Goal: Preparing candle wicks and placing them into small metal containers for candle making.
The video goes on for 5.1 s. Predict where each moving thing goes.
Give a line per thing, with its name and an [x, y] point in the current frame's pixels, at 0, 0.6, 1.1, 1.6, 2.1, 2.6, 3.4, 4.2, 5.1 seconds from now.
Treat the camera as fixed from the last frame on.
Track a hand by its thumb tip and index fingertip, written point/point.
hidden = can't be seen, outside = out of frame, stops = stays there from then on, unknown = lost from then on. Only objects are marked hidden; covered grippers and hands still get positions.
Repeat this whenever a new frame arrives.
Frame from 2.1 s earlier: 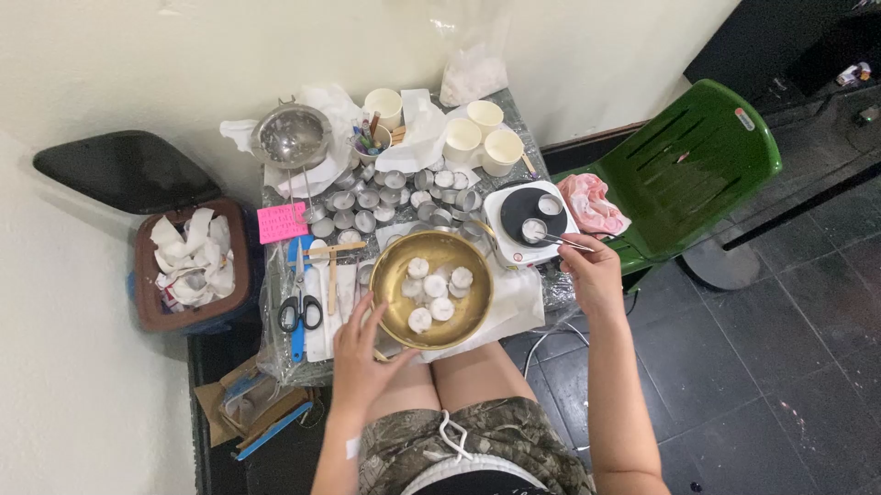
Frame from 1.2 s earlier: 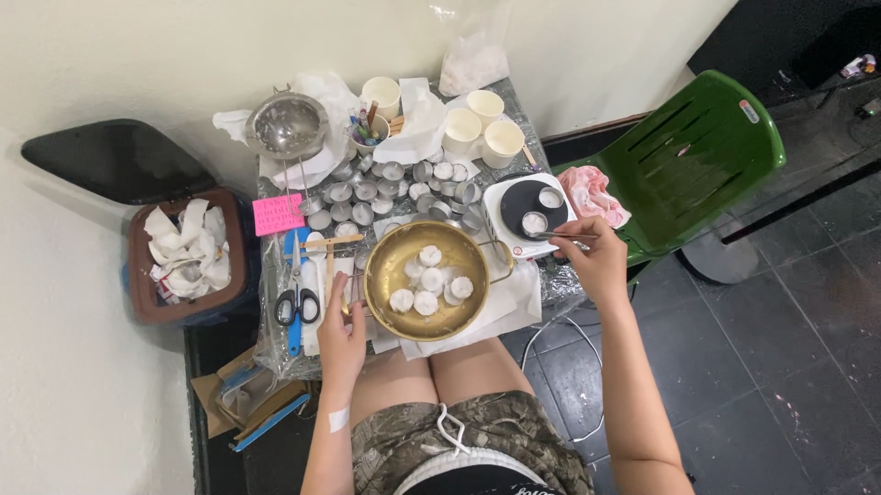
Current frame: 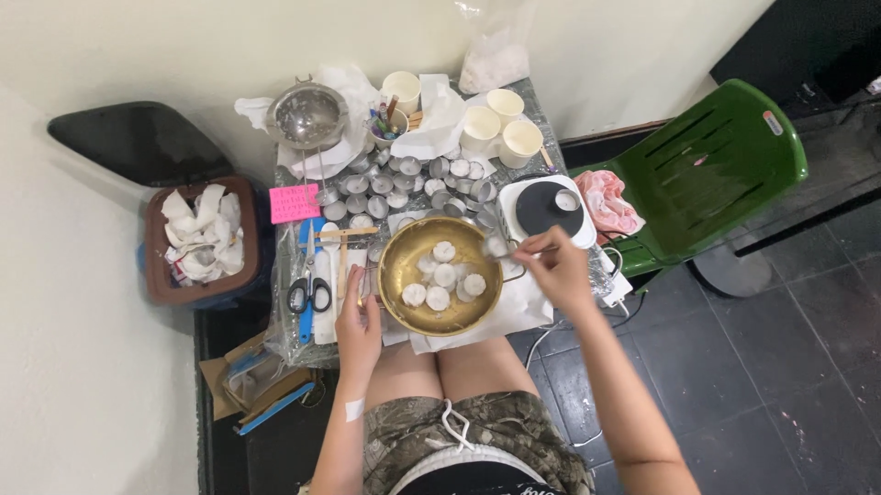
metal tweezers: [527, 253] [482, 257] [473, 265] [473, 263] [476, 261] [475, 261] [427, 220] [494, 237] [461, 285]
small metal tealight tin: [496, 246] [451, 255] [443, 260] [442, 259] [447, 258] [450, 256] [409, 212] stops
tealight tin with white wax: [361, 223] [361, 223] [361, 223] [361, 223] [361, 223] [361, 223] hidden [370, 231] [430, 279]
left hand: [372, 296]/[358, 266] [371, 298]/[357, 270] [373, 299]/[359, 270] [372, 300]/[357, 271] [373, 300]/[355, 271] [371, 299]/[354, 270] [361, 217]/[359, 212] [359, 224]/[366, 221] [441, 291]/[434, 264]
right hand: [519, 252]/[535, 250] [486, 253]/[492, 257] [477, 258]/[477, 265] [479, 256]/[476, 267] [484, 254]/[477, 264] [485, 251]/[478, 261] [417, 219]/[431, 214] [473, 235]/[496, 221] [445, 297]/[443, 273]

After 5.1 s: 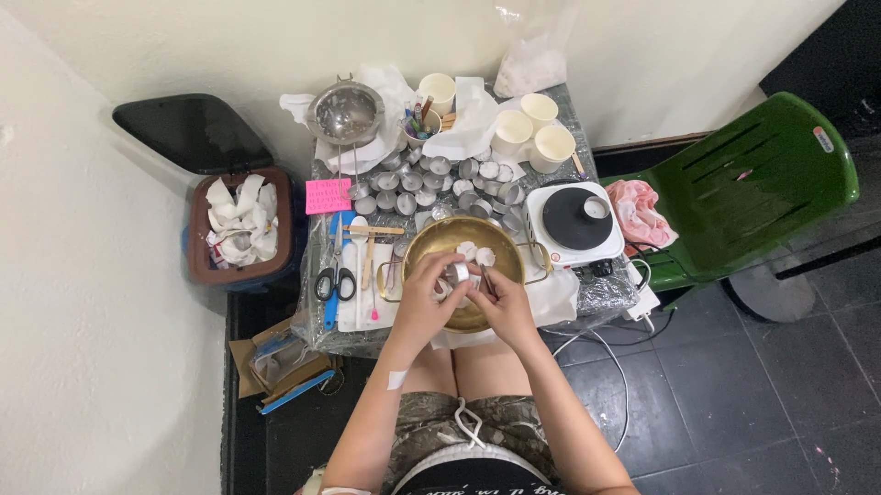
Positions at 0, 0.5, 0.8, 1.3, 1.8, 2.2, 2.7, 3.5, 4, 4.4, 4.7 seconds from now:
metal tweezers: [487, 282] [483, 276] [496, 272] [508, 270] [510, 275] [510, 271] [517, 268] [517, 270] [511, 273] stops
tealight tin with white wax: [457, 272] [458, 274] [459, 279] [462, 280] [461, 278] [466, 279] [463, 283] [462, 279] [469, 281] [470, 283] [470, 289]
left hand: [468, 284]/[463, 257] [463, 290]/[466, 253] [463, 295]/[467, 258] [465, 299]/[472, 260] [465, 297]/[466, 259] [467, 297]/[469, 262] [463, 299]/[466, 267] [464, 298]/[439, 241] [443, 276]/[440, 252] [466, 300]/[458, 275] [459, 304]/[459, 280]
right hand: [470, 292]/[470, 269] [470, 289]/[478, 282] [473, 278]/[498, 276] [477, 272]/[501, 274] [476, 281]/[506, 282] [486, 274]/[507, 280] [482, 280]/[509, 283] [481, 288]/[504, 282] [477, 297]/[502, 286] [480, 298]/[501, 287] [480, 303]/[503, 290]

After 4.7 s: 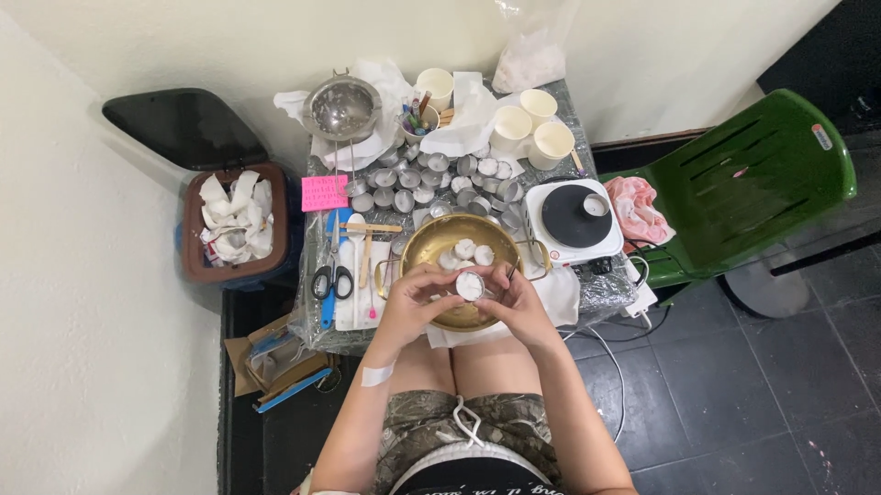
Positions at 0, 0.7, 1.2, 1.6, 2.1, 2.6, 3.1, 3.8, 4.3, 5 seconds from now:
metal tweezers: [509, 274] [512, 271] [516, 269] [533, 266] [554, 263] [575, 260] [637, 216] [619, 211] [551, 232] [492, 259]
small metal tealight tin: [595, 205] [595, 205] [595, 205] [595, 205] [595, 205] [595, 205] [595, 205] [595, 202] [522, 223] [465, 252]
tealight tin with white wax: [469, 286] [468, 277] [470, 282] [492, 265] [572, 213] stops
left hand: [459, 301]/[459, 277] [469, 297]/[446, 243] [471, 300]/[454, 252] [476, 300]/[456, 247] [436, 290]/[415, 259] [387, 291]/[381, 259] [384, 292]/[382, 261] [385, 283]/[382, 259] [384, 278]/[383, 257] [390, 282]/[384, 259]
right hand: [480, 300]/[503, 286] [479, 292]/[503, 285] [491, 283]/[512, 283] [484, 283]/[502, 261] [564, 227]/[585, 195] [592, 234]/[577, 251] [630, 213]/[637, 207] [605, 212]/[620, 208] [541, 234]/[552, 228] [501, 253]/[497, 260]

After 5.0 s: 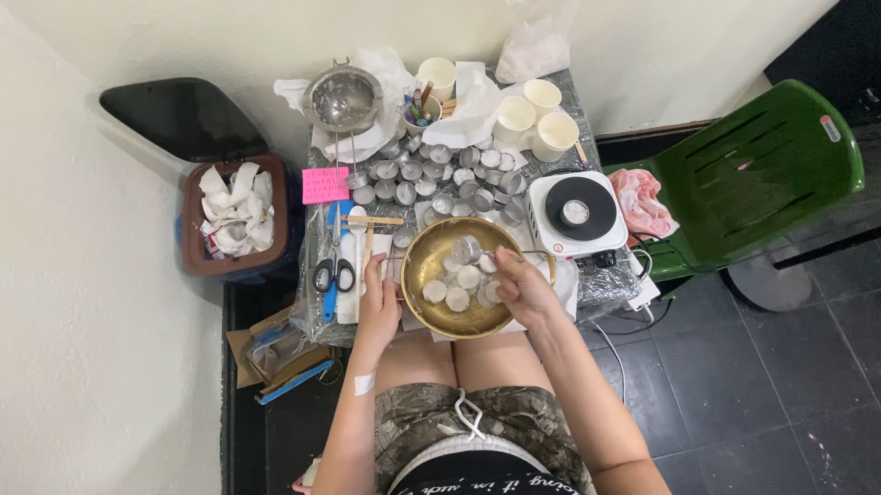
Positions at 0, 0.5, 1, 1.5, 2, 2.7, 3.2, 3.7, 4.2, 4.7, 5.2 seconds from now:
brass two-handled pan: [463, 278] [463, 278] [464, 279] [464, 280] [465, 296] [467, 297] [441, 307] [443, 306] [445, 307] [456, 300] [462, 299]
metal tweezers: [494, 256] [498, 255] [501, 255] [512, 257] [515, 267] [526, 218] [521, 225] [516, 230] [496, 223] [508, 212] [519, 276]
small metal tealight tin: [467, 249] [470, 251] [475, 250] [489, 251] [491, 264] [501, 210] [500, 225] [495, 235] [496, 242] stops
left hand: [390, 279]/[384, 255] [391, 278]/[385, 255] [391, 282]/[384, 256] [389, 288]/[382, 265] [392, 308]/[383, 283] [395, 307]/[389, 285] [362, 314]/[357, 292] [365, 313]/[362, 291] [367, 312]/[363, 291] [380, 305]/[376, 286] [393, 253]/[387, 238]
right hand: [503, 250]/[499, 257] [509, 249]/[503, 258] [513, 249]/[508, 260] [525, 252]/[517, 264] [530, 269]/[522, 278] [533, 213]/[543, 217] [506, 230]/[519, 226] [503, 237]/[516, 231] [480, 230]/[493, 223] [498, 217]/[512, 210] [500, 273]/[512, 269]

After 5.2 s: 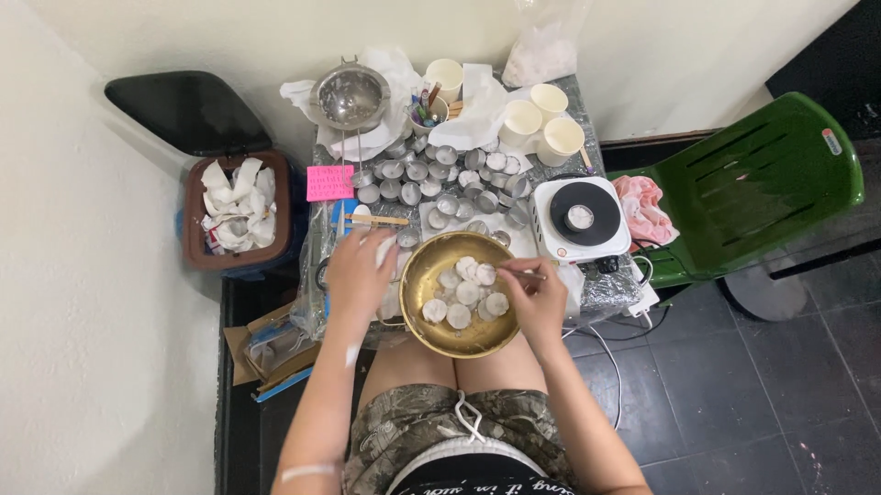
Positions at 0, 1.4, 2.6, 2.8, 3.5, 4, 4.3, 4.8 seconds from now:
metal tweezers: [520, 274] [506, 281] [501, 292] [503, 292] [507, 286] stops
left hand: [396, 248]/[389, 233] [478, 304]/[481, 272] [465, 277]/[473, 269] [433, 272]/[441, 278] [465, 308]/[461, 274] [452, 294]/[453, 290] [459, 302]/[455, 269] [462, 306]/[465, 272]
right hand: [502, 270]/[514, 267] [481, 291]/[479, 271] [468, 306]/[483, 275] [472, 307]/[485, 274] [478, 303]/[478, 275] [496, 294]/[476, 295] [488, 294]/[472, 281] [484, 299]/[474, 278]

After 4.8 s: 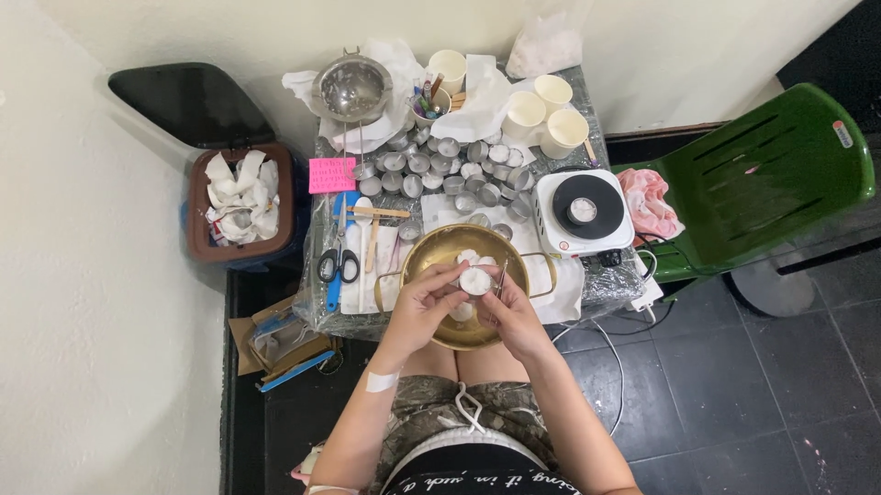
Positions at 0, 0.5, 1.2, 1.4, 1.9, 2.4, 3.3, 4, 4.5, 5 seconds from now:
metal tweezers: [504, 274] [504, 276] [509, 281] [508, 282] [502, 287] [495, 292] [494, 290] [497, 287] [498, 286] [494, 275]
left hand: [464, 298]/[467, 264] [462, 297]/[456, 275] [464, 297]/[464, 295] [429, 285]/[444, 310] [483, 292]/[470, 277] [461, 296]/[461, 284] [448, 294]/[465, 282] [443, 290]/[450, 280] [457, 302]/[455, 279] [439, 274]/[441, 265]
right hand: [485, 291]/[476, 270] [483, 286]/[472, 265] [480, 305]/[478, 275] [496, 291]/[485, 282] [508, 285]/[490, 305] [481, 303]/[471, 292] [467, 314]/[467, 274] [467, 308]/[470, 271] [469, 305]/[472, 270] [463, 287]/[473, 250]

